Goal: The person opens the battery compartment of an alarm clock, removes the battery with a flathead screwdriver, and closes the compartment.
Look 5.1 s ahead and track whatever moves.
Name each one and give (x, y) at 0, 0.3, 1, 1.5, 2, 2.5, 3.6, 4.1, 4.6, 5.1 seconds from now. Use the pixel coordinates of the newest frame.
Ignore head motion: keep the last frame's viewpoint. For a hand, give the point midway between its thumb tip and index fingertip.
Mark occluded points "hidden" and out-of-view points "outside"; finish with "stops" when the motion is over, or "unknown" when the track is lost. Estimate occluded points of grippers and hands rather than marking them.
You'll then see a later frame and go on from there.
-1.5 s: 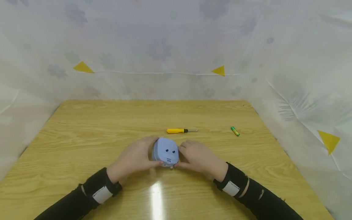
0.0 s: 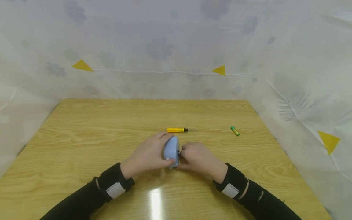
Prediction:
left hand: (177, 148) (178, 148) (179, 148) (179, 149) (179, 150) (168, 154) (173, 156) (172, 156) (170, 155) (169, 154)
right hand: (182, 165) (183, 164) (186, 146) (176, 149) (175, 149) (174, 149) (174, 150) (175, 151) (178, 151) (181, 151)

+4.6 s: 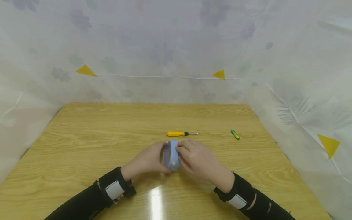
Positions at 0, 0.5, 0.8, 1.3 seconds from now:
right hand: (178, 154) (182, 154) (184, 159) (186, 161)

